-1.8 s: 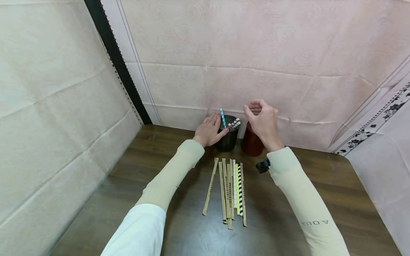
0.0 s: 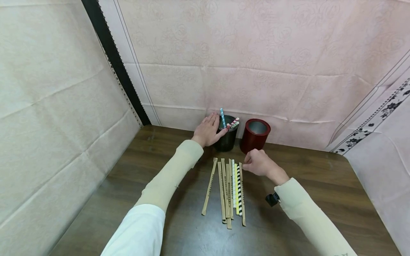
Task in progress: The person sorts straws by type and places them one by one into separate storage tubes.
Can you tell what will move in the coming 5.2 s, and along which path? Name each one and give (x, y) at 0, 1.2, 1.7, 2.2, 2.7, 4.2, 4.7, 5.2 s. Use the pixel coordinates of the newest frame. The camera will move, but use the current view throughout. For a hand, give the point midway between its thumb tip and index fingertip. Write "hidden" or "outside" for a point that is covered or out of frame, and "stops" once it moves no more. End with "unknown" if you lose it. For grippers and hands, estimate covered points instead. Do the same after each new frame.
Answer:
black and white striped straw: (240, 190) (238, 190) (240, 188) (240, 186) (242, 182) (248, 132) (245, 110) (238, 101)
right hand: (242, 166) (238, 175) (237, 174) (238, 172) (241, 167) (252, 119) (249, 100) (242, 94)

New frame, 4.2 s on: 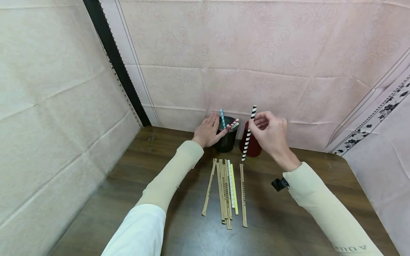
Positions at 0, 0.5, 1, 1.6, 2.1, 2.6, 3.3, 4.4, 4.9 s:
black and white striped straw: (249, 133) (245, 111) (238, 102) (231, 108) (222, 117) stops
right hand: (252, 120) (249, 101) (242, 95) (234, 100) (238, 100) (246, 102) (247, 125) (241, 157) (237, 169)

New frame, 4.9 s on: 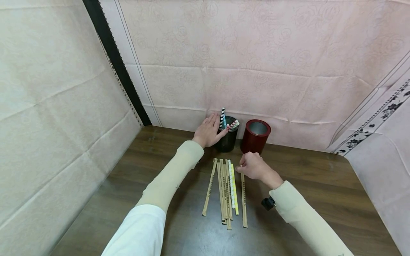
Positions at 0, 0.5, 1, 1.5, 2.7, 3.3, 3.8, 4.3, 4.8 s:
yellow straw: (235, 189) (235, 189) (234, 189) (237, 187) (240, 183) (244, 173) (242, 156) (238, 134) (235, 108)
right hand: (237, 169) (236, 175) (235, 176) (234, 174) (237, 171) (240, 159) (239, 140) (237, 119) (237, 96)

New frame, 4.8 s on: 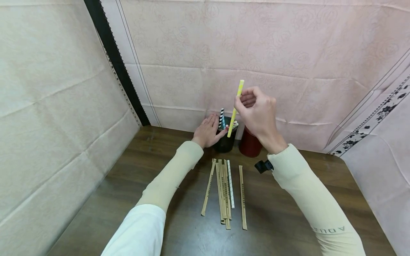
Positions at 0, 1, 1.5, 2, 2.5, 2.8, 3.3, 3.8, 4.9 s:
yellow straw: (235, 109) (235, 99) (228, 123) stops
right hand: (238, 97) (238, 89) (236, 96) (239, 113) (237, 139) (235, 152) (232, 168) (229, 170) (231, 164)

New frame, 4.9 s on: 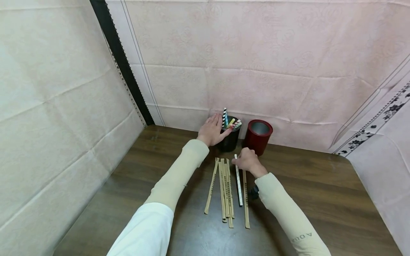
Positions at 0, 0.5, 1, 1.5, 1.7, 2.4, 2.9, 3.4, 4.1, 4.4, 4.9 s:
white patterned straw: (238, 180) (242, 170) (245, 155) (246, 134) (245, 124) (242, 99) (239, 101) (232, 117) (223, 118) stops
right hand: (234, 164) (239, 153) (244, 134) (248, 114) (249, 104) (249, 83) (245, 89) (237, 100) (256, 102) (262, 110) (266, 121)

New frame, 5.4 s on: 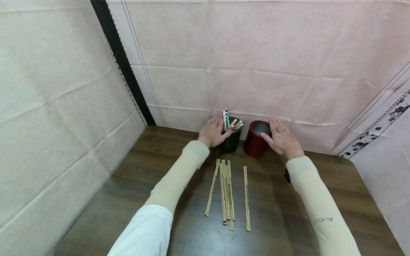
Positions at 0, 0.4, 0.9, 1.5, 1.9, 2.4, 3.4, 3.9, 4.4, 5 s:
brown paper-wrapped straws: (213, 187) (213, 187) (213, 187) (213, 187) (213, 187) (213, 187) (213, 187) (211, 187) (212, 179) (215, 164)
left hand: (226, 123) (226, 124) (226, 123) (214, 130) (209, 146) (212, 164) (216, 170) (217, 170) (216, 161) (218, 147)

